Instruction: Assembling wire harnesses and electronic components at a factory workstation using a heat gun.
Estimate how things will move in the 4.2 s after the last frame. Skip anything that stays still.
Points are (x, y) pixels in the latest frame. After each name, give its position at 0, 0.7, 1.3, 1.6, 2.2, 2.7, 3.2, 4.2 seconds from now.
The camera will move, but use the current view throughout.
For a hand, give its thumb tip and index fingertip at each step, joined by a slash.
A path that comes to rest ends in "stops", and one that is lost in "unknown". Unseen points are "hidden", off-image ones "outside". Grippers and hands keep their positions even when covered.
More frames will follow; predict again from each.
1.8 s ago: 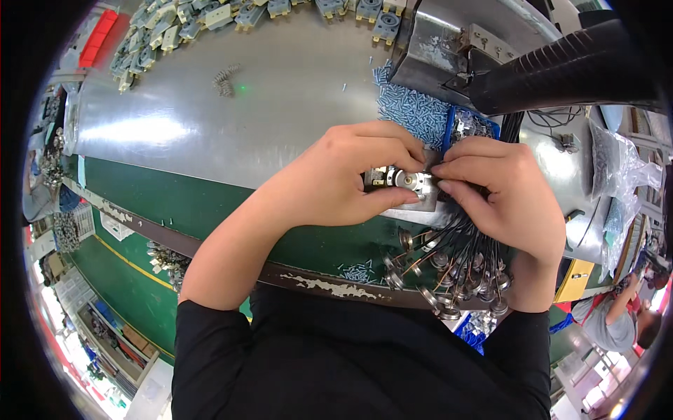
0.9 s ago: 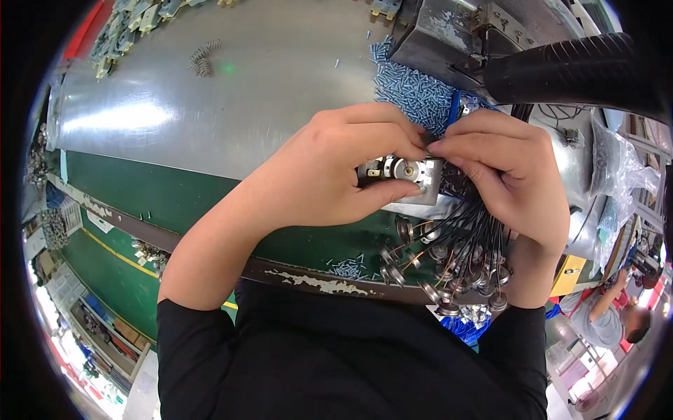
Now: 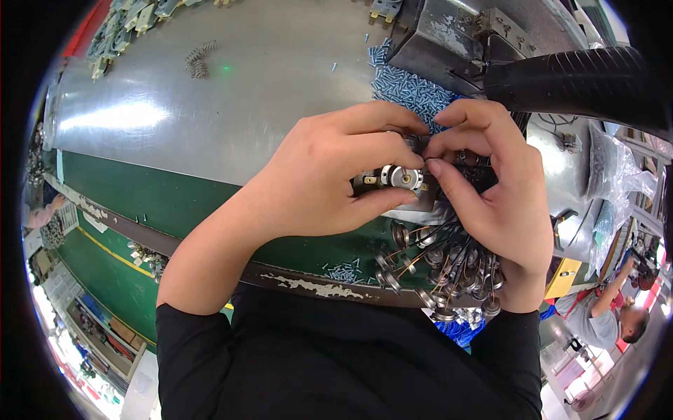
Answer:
black electric screwdriver: (576, 83) (576, 83) (576, 83) (621, 62) hidden (629, 71) (602, 218) (595, 234)
right hand: (441, 167)/(441, 116) (434, 171)/(425, 123) unknown

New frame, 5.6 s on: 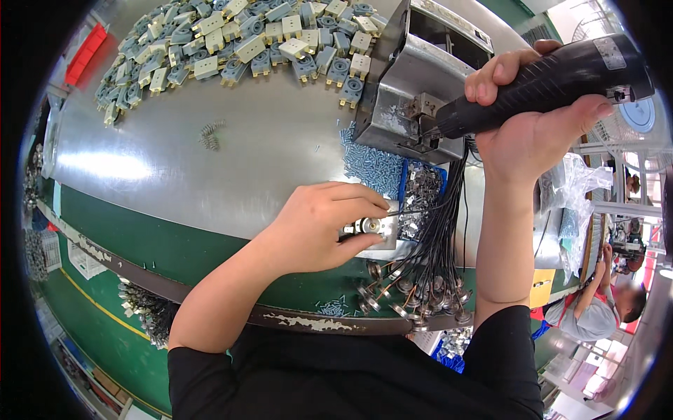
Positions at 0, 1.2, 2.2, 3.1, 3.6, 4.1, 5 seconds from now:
black electric screwdriver: (547, 84) (442, 228) (517, 218) (549, 216) (562, 237) (571, 269) (534, 293)
small silver screw: hidden hidden (298, 237) (298, 237) (298, 237) (326, 229) hidden
left hand: (371, 239)/(379, 216) (377, 236)/(377, 212) (295, 217)/(297, 201) (316, 207)/(312, 200) (296, 232)/(293, 211) (318, 235)/(321, 222) (379, 306)/(370, 293)
right hand: (620, 128)/(528, 34) (551, 322)/(404, 166) (625, 279)/(525, 90) (595, 262)/(530, 117) (620, 301)/(528, 112) (616, 355)/(567, 140) (608, 327)/(551, 153)

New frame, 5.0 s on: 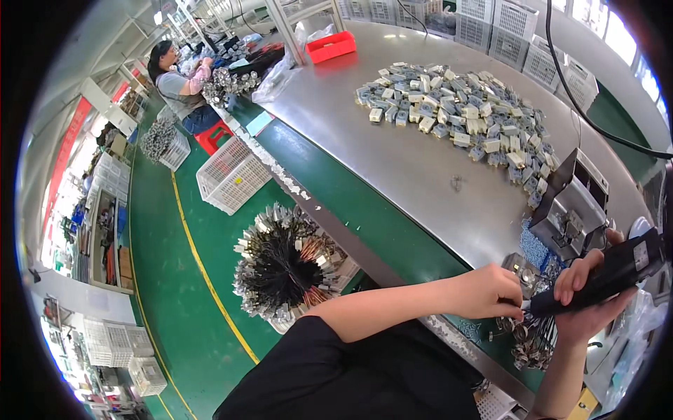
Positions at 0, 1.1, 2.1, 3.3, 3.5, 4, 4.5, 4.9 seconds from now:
black electric screwdriver: (605, 276) (619, 264) (584, 255) (576, 253) (576, 252) (575, 251) (576, 250) (569, 248)
left hand: (516, 319)/(514, 309) (527, 308)/(527, 296) (526, 290)/(532, 273) stops
right hand: (637, 287)/(611, 221) (659, 278)/(625, 197) (626, 269)/(594, 191) (618, 281)/(592, 191) (616, 285)/(591, 190) (613, 273)/(587, 181) (613, 266)/(584, 179) (605, 253)/(576, 171)

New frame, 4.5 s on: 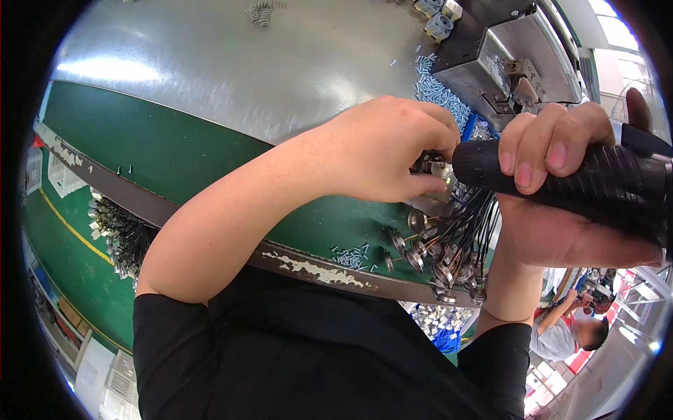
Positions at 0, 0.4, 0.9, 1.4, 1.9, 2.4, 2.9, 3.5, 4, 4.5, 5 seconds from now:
black electric screwdriver: (576, 181) (564, 172) (563, 181) (557, 179) (568, 159) (569, 166) (572, 186) (550, 196) (554, 190) (570, 189) (556, 194)

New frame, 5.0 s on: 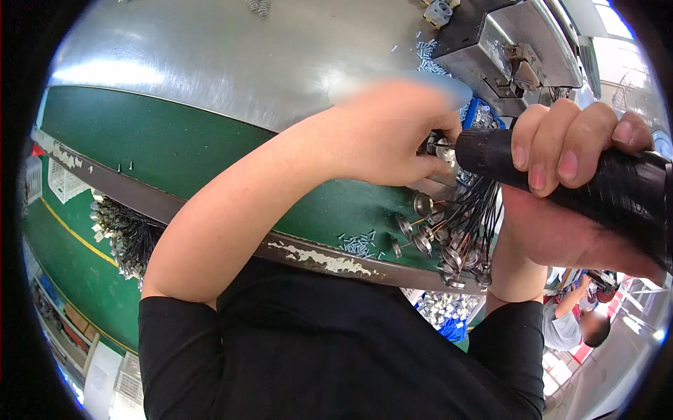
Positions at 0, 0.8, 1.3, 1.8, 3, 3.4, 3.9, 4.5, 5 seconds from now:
black electric screwdriver: (576, 176) (627, 229) (630, 177) (643, 119) (624, 160) (603, 156) (617, 163) (618, 168) (600, 159)
left hand: (443, 169)/(450, 145) (449, 191)/(449, 175) (464, 179)/(476, 131) (433, 172)/(454, 147) (444, 172)/(451, 142) (457, 172)/(465, 134) (455, 158)/(451, 144) (450, 157)/(448, 145) (441, 173)/(439, 144)

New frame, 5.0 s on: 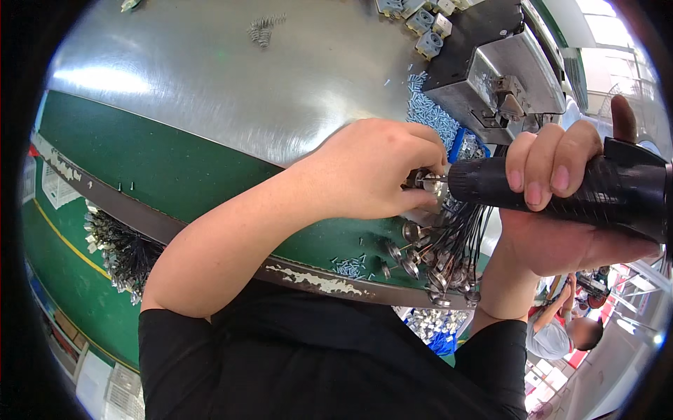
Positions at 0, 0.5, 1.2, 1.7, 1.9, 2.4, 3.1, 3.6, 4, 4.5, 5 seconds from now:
black electric screwdriver: (570, 189) (567, 191) (559, 193) (569, 198) (566, 199) (557, 203) (552, 196) (548, 194) (541, 200) (595, 137) (574, 104)
thermostat switch with round metal cap and black lead: (428, 182) (430, 183) (423, 181) (432, 182) (430, 182) (430, 183) (434, 187) (430, 187) (424, 186) (429, 183) (428, 203)
left hand: (423, 200)/(421, 173) (424, 200)/(424, 171) (420, 200)/(421, 171) (423, 199)/(424, 171) (421, 199)/(423, 172) (429, 193)/(460, 155) (427, 194)/(454, 157) (430, 193)/(460, 156) (427, 192)/(455, 154) (424, 196)/(442, 156) (422, 211)/(435, 197)
right hand: (649, 316)/(610, 63) (633, 331)/(610, 69) unknown

